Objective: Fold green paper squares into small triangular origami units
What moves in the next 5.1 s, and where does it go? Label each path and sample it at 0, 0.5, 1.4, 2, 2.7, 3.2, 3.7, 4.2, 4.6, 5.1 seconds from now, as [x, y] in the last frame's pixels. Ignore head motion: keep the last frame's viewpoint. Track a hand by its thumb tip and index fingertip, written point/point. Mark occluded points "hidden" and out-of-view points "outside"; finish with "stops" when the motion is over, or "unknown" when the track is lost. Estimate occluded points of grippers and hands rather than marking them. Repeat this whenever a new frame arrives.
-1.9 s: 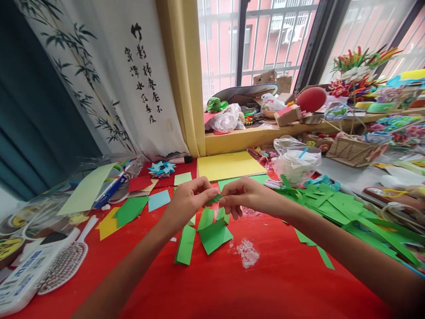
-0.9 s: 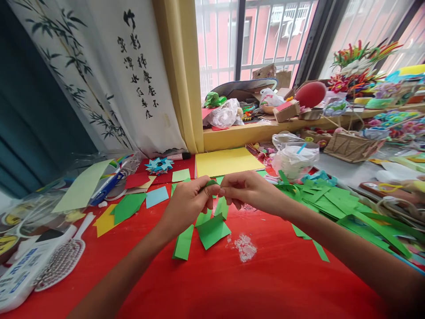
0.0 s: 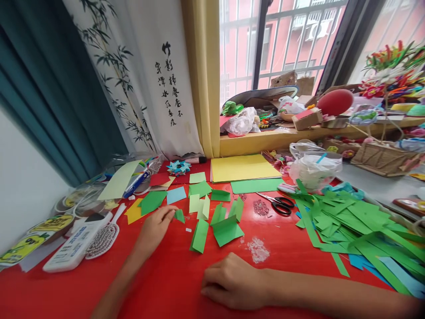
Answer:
creased green paper square: [200, 236] [201, 240] [212, 255] [217, 248] [226, 250] [225, 245] [223, 240] [221, 244] [221, 243] [225, 248]
left hand: [172, 210]/[175, 208] [196, 234]/[195, 231] [204, 234]/[200, 222] [204, 235]/[208, 233] [213, 247]/[218, 246] [211, 248]/[218, 244] [209, 247]/[216, 242] [208, 237]/[209, 235] [212, 233]/[210, 239] [212, 224]/[212, 232]
right hand: [206, 287]/[209, 294] [206, 292]/[211, 297] [209, 241]/[205, 251] [216, 230]/[212, 234] [222, 230]/[223, 239] [220, 232]/[220, 239] [217, 232]/[217, 240] [217, 237]/[220, 244] [217, 238]/[219, 245] [219, 244]/[221, 251]

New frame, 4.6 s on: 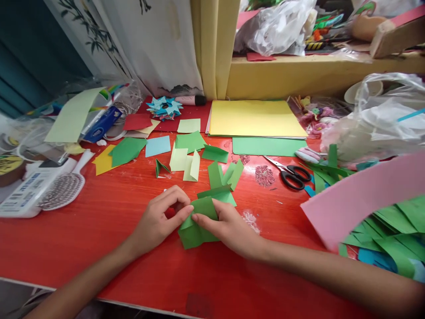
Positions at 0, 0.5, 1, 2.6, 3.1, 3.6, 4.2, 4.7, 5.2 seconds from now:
creased green paper square: [198, 226] [200, 232] [208, 263] hidden [213, 207] [213, 209] [211, 216] [210, 218] [214, 213]
pink paper sheet: [364, 195] [364, 195] [356, 199] hidden [79, 116] stops
left hand: [191, 206]/[187, 213] [192, 196]/[190, 205] [352, 188]/[325, 179] unknown
right hand: [195, 215]/[198, 221] [196, 222]/[200, 227] [208, 248]/[189, 248] unknown

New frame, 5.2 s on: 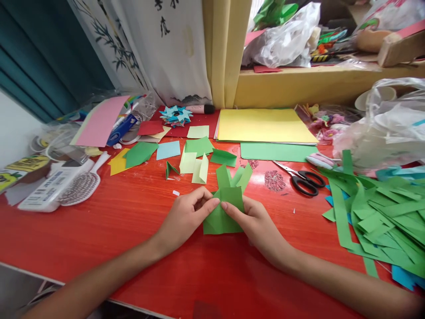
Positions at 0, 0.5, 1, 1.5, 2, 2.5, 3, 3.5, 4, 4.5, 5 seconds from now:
creased green paper square: [222, 214] [220, 222] [226, 212] [222, 218] [223, 221] [224, 224] [225, 224] [220, 205] [217, 176] [231, 192] [226, 193]
left hand: [219, 199]/[210, 210] [217, 200]/[211, 209] [218, 200]/[210, 209] [214, 198]/[210, 203] [211, 197]/[208, 205] [210, 199]/[207, 210] [210, 196]/[208, 210] [203, 187]/[200, 201] [206, 191]/[201, 197] [222, 210]/[217, 215] [216, 201]/[212, 206]
right hand: [225, 201]/[217, 209] [219, 210]/[219, 220] [225, 198]/[225, 210] [220, 206]/[215, 209] [230, 200]/[217, 192] [230, 205]/[218, 196] [233, 203]/[217, 203] [233, 195]/[223, 191] [228, 196]/[225, 202] [222, 202]/[232, 225] [216, 206]/[225, 224]

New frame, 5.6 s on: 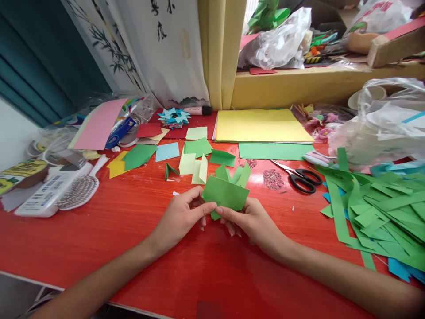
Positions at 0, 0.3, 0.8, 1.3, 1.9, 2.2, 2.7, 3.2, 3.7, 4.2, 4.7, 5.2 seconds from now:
creased green paper square: [225, 195] [223, 196] [215, 202] [222, 202] [221, 212] [221, 213] [221, 198] [225, 183] [217, 191] [218, 193] [218, 195] [215, 199]
left hand: [217, 203]/[213, 206] [212, 198]/[212, 211] [202, 189]/[208, 186] [209, 195]/[217, 186] [210, 194]/[216, 200] [210, 194]/[210, 210] [203, 186]/[201, 199] [212, 197]/[211, 191] [213, 197]/[213, 202] [214, 199]/[216, 201] stops
right hand: [217, 207]/[224, 224] [216, 208]/[226, 222] [217, 207]/[220, 220] [230, 194]/[224, 183] [231, 203]/[216, 193] [231, 203]/[214, 197] [226, 202]/[218, 187] [224, 198]/[225, 209] [219, 200]/[217, 207] [217, 203]/[211, 208] [216, 204]/[207, 205] [219, 198]/[217, 221]

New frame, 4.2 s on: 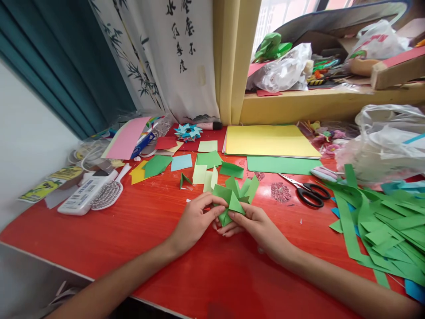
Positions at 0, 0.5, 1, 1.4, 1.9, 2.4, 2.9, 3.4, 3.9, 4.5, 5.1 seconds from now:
creased green paper square: [229, 202] [229, 204] [226, 207] [227, 207] [232, 207] [233, 206] [228, 211] [229, 210] [228, 212] [233, 218] [230, 213]
left hand: [225, 207]/[227, 209] [222, 206]/[228, 207] [223, 208]/[228, 206] [223, 209]/[223, 206] [225, 209]/[224, 203] [230, 222]/[228, 196] [223, 207]/[224, 188] [223, 207]/[222, 197] [222, 204]/[225, 199] [222, 209]/[233, 207] [219, 204]/[225, 202]
right hand: [228, 210]/[222, 215] [227, 212]/[218, 212] [230, 206]/[227, 227] [231, 208]/[230, 229] [228, 210]/[233, 227] [230, 208]/[237, 226] [231, 208]/[230, 228] [233, 206]/[232, 220] [236, 203]/[232, 202] [238, 200]/[231, 198] [239, 200]/[232, 197]

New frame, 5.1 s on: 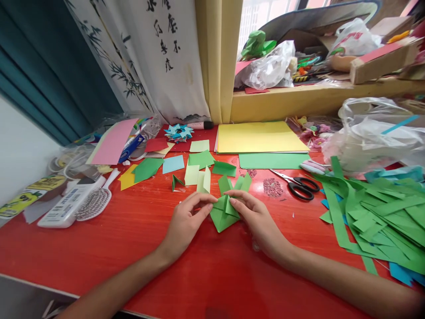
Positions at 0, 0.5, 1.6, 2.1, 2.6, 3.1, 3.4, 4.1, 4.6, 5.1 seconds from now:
creased green paper square: [224, 214] [224, 224] [223, 235] [225, 221] [217, 211] [220, 212] [220, 210] [218, 221] [222, 212] [220, 213]
left hand: [212, 205]/[218, 203] [218, 210]/[218, 212] [220, 213]/[219, 216] [218, 209]/[215, 211] [214, 206]/[215, 204] [215, 207]/[217, 206] [209, 202]/[214, 203] [215, 209]/[223, 201] [220, 212]/[219, 205] [220, 210]/[219, 214]
right hand: [232, 199]/[225, 197] [227, 204]/[219, 209] [221, 215]/[224, 225] [225, 205]/[228, 220] [223, 211]/[219, 216] [228, 204]/[223, 202] [231, 204]/[227, 207] [224, 213]/[225, 211] [231, 205]/[230, 208] [228, 208]/[225, 210]

